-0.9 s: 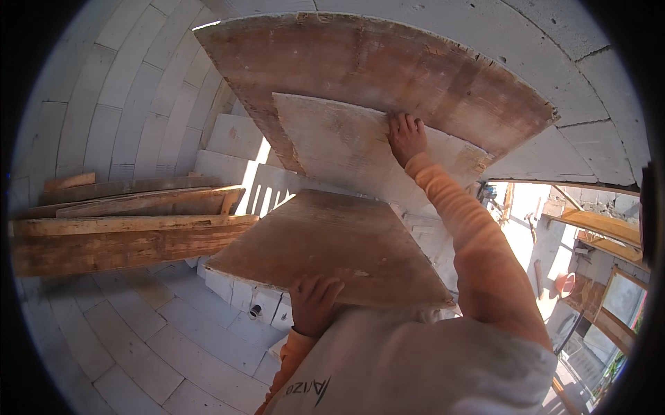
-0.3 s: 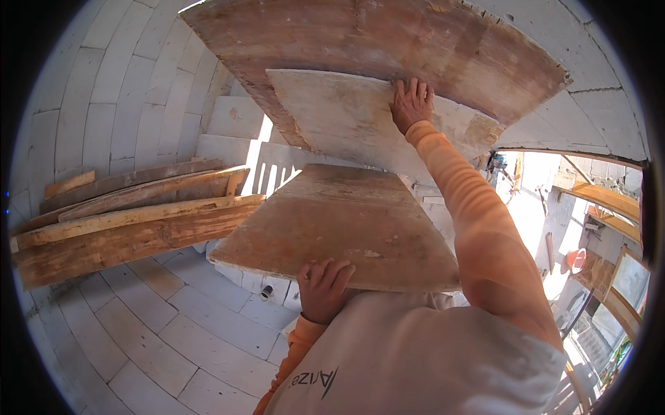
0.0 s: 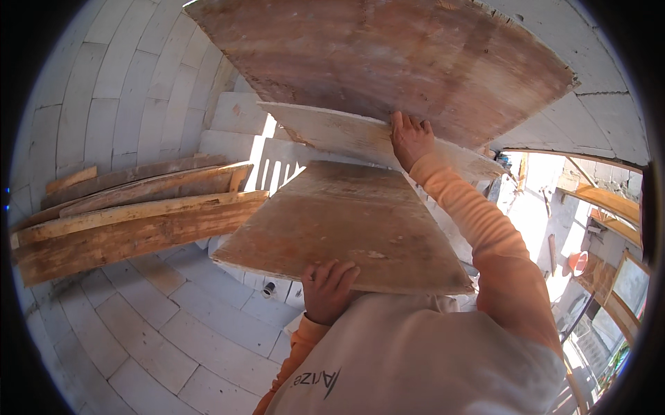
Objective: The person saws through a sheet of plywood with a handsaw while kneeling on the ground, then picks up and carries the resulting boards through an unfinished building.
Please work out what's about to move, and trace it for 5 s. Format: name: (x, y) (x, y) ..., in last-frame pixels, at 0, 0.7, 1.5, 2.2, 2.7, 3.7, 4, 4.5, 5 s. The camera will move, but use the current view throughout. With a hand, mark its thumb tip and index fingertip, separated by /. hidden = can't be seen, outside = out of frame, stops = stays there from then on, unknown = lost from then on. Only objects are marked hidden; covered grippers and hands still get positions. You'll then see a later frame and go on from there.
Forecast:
pale plywood sheet with a jagged edge: (369, 141) (360, 190) (369, 201) (430, 139) (540, 192) (531, 320) (504, 336) (499, 340) (525, 345)
plywood panel with one brown and one speckled black face: (343, 223) (332, 251) (340, 259) (351, 220) (360, 198) (389, 114) (392, 114) (409, 117) (409, 117)
left hand: (353, 283)/(355, 271) (355, 294)/(352, 282) (353, 298)/(348, 285) (354, 271)/(355, 260) (366, 228)/(355, 216) (389, 76)/(384, 57) (397, 62)/(399, 47) (446, 181)/(453, 176) (469, 229)/(471, 221)
right hand: (395, 134)/(397, 122) (376, 222)/(365, 203) (370, 233)/(363, 217) (513, 168)/(519, 154) (616, 284)/(618, 281) (530, 394)/(537, 389) (506, 396)/(512, 393) (484, 392)/(485, 392) (510, 382)/(508, 384)

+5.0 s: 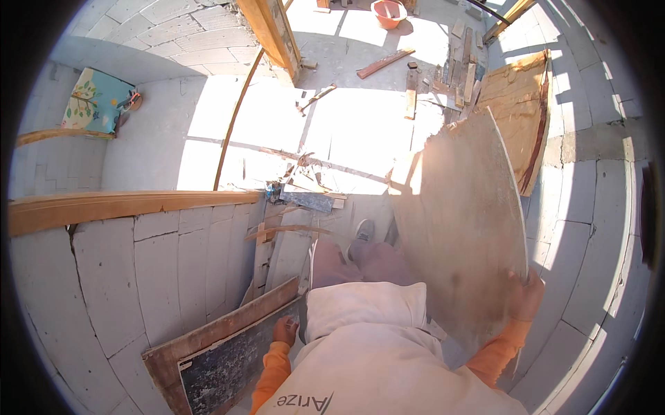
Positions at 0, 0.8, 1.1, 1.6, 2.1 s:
pale plywood sheet with a jagged edge: (460, 228) (472, 67) (464, 25) outside outside
left hand: (298, 323)/(293, 318) (296, 135)/(292, 133) (296, 63)/(291, 66) (342, 80)/(336, 87) (312, 41)/(307, 45)
right hand: (513, 273)/(519, 268) (532, 98)/(537, 101) (513, 38)/(517, 42) outside unknown

